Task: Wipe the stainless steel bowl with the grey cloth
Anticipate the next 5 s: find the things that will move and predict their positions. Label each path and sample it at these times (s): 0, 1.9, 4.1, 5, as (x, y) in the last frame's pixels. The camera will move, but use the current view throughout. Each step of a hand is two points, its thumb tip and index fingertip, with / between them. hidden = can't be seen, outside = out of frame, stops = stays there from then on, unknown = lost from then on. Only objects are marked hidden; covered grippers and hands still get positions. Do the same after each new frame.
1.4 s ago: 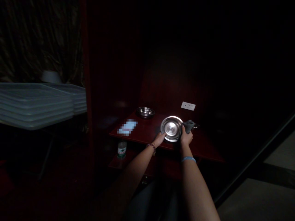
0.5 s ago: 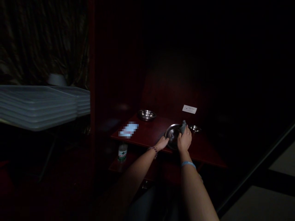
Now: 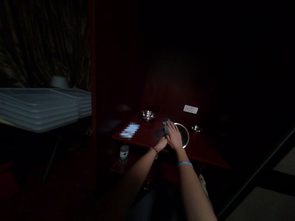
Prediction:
stainless steel bowl: (181, 135) (175, 132) (167, 130) (172, 132)
grey cloth: (166, 127) (183, 137) (175, 136) (178, 139)
left hand: (170, 136)/(172, 133) (168, 129)/(170, 130) (163, 125)/(163, 126) (167, 135)/(168, 131)
right hand: (168, 134)/(166, 124) (180, 136)/(182, 137) (173, 134)/(175, 136) (175, 136)/(176, 136)

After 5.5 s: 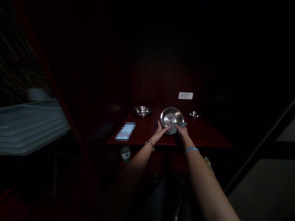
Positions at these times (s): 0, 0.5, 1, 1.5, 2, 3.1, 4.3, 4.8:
stainless steel bowl: (172, 119) (169, 124) (174, 118) (171, 120) (168, 123) (168, 123) (168, 122) (166, 121)
grey cloth: (175, 128) (178, 129) (176, 128) (176, 129) (184, 118) (174, 123) (171, 125) (169, 125)
left hand: (169, 126)/(164, 119) (163, 122)/(164, 121) (169, 125)/(163, 118) unknown
right hand: (174, 125)/(175, 125) (175, 127)/(177, 126) (176, 125)/(177, 125) (174, 126)/(175, 127) (179, 119)/(182, 118) (171, 126)/(175, 116) (168, 131)/(168, 125) (163, 133)/(161, 128)

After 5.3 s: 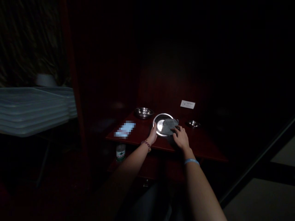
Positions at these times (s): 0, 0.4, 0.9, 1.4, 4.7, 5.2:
stainless steel bowl: (164, 125) (165, 125) (165, 126) (168, 127) (170, 126) (171, 123)
grey cloth: (170, 126) (173, 127) (174, 126) (175, 135) stops
left hand: (155, 122)/(159, 121) (156, 122)/(161, 122) (157, 123)/(160, 122) (159, 123)/(162, 121) (166, 130)/(166, 128) (168, 132)/(165, 125)
right hand: (174, 133)/(172, 130) (166, 134)/(164, 128) (173, 129)/(181, 126) (173, 131)/(171, 133) (177, 130)/(179, 131) (174, 131)/(175, 132)

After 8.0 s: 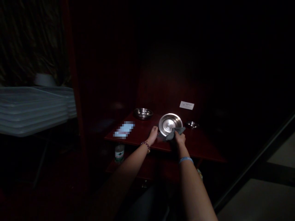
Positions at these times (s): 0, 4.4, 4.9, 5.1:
left hand: (157, 128)/(158, 130) (164, 129)/(163, 124) (166, 131)/(164, 124) (164, 128)/(164, 123)

